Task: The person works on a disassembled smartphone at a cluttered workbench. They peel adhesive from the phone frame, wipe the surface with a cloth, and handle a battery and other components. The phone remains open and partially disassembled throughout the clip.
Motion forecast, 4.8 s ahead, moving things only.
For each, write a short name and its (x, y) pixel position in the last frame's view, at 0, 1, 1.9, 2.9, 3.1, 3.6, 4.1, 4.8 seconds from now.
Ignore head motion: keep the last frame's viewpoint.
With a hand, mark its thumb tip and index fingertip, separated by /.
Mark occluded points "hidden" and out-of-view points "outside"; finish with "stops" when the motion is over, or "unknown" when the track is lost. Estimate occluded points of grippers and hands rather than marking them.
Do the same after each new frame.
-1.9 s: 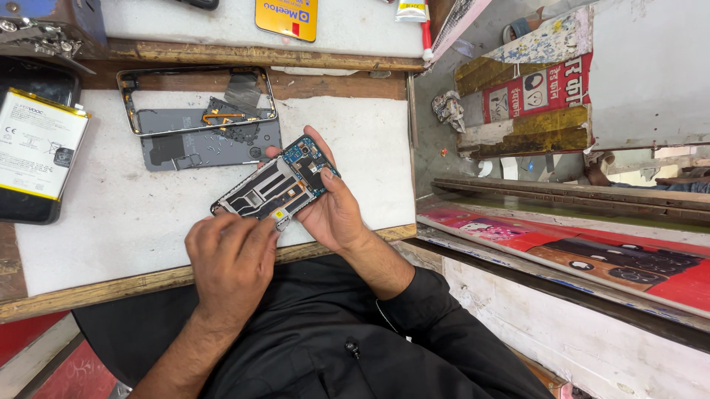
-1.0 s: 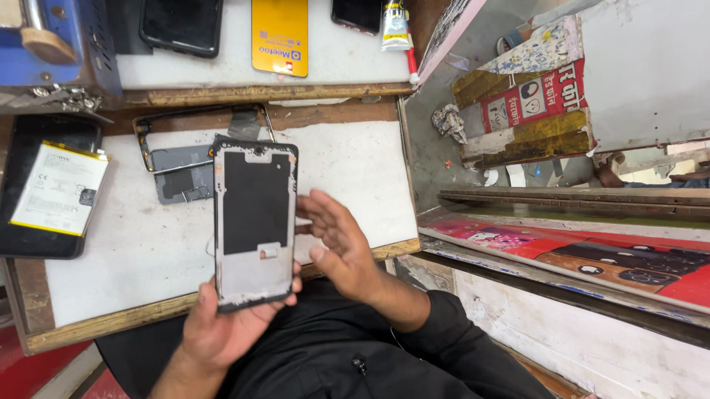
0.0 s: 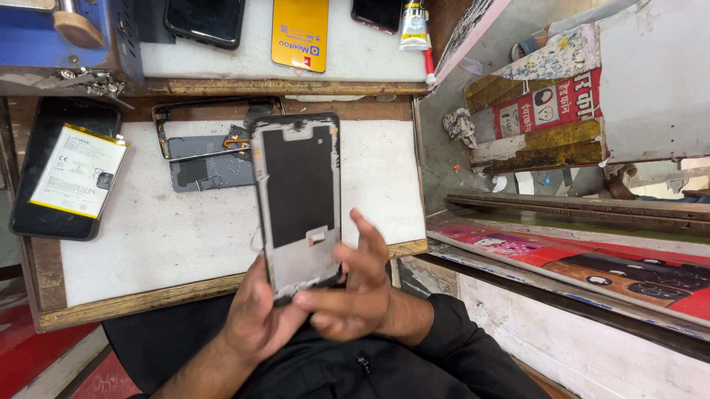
opened smartphone chassis: (297, 205) (329, 193) (340, 182) (354, 188) (347, 185) (362, 184) (362, 196) (359, 203)
stained pinkish cleaning cloth: hidden outside (312, 217) (313, 218) (316, 222) (145, 372) (325, 257) (318, 254)
left hand: (252, 289)/(313, 239) outside (319, 268)/(309, 249) (279, 250)/(291, 230) (305, 266)/(319, 249) (218, 326)/(213, 301) (310, 270)/(327, 251) (311, 270)/(320, 255)
right hand: (318, 314)/(319, 275) (371, 189)/(294, 164) (384, 191)/(312, 161) (402, 191)/(322, 165) (396, 197)/(325, 157) (418, 171)/(349, 149) (418, 215)/(348, 158) (411, 230)/(343, 165)

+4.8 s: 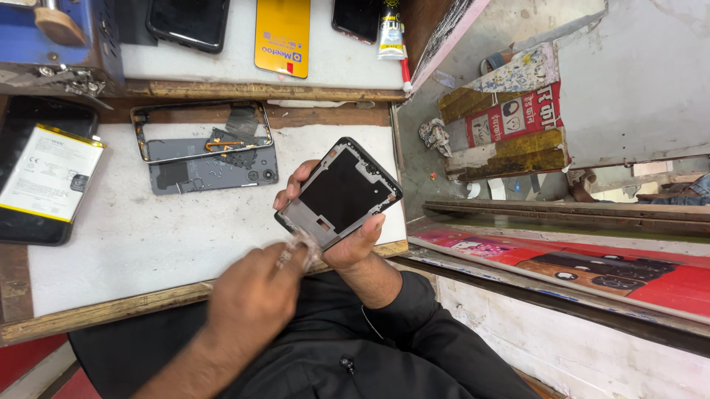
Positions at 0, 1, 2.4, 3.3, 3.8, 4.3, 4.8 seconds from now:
opened smartphone chassis: (338, 197) (286, 203) (296, 176) (312, 176) (293, 198) (212, 210) (184, 207)
stained pinkish cleaning cloth: (298, 250) (294, 187) (274, 225) outside hidden hidden hidden
left hand: (291, 267)/(300, 251) (273, 230)/(275, 199) (282, 247)/(277, 227) (232, 63)/outside (281, 251)/(246, 196) (224, 265)/(209, 203) (190, 267)/(193, 209)
right hand: (388, 221)/(322, 162) (331, 167)/(270, 171) (337, 162)/(277, 137) (353, 143)/(290, 135) (338, 178)/(272, 152) (321, 296)/(292, 268) (257, 315)/(239, 301)

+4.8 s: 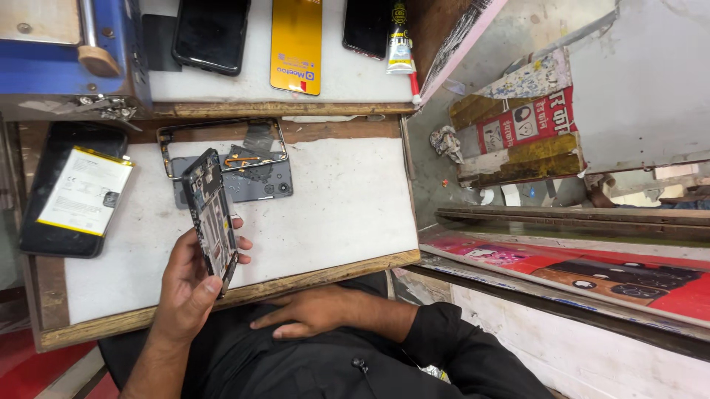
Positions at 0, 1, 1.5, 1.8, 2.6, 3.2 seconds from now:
opened smartphone chassis: (211, 222) (284, 222) (294, 220) (294, 221) (291, 226) (292, 233)
left hand: (218, 278)/(219, 223) (280, 267)/(251, 223) (289, 263)/(263, 227) (288, 265)/(256, 225) (270, 268)/(248, 211) (266, 270)/(258, 216)
right hand: (279, 323)/(261, 309) (349, 232)/(348, 188) (305, 241)/(299, 227) (307, 236)/(300, 222) (344, 251)/(358, 190) (335, 249)/(339, 188)

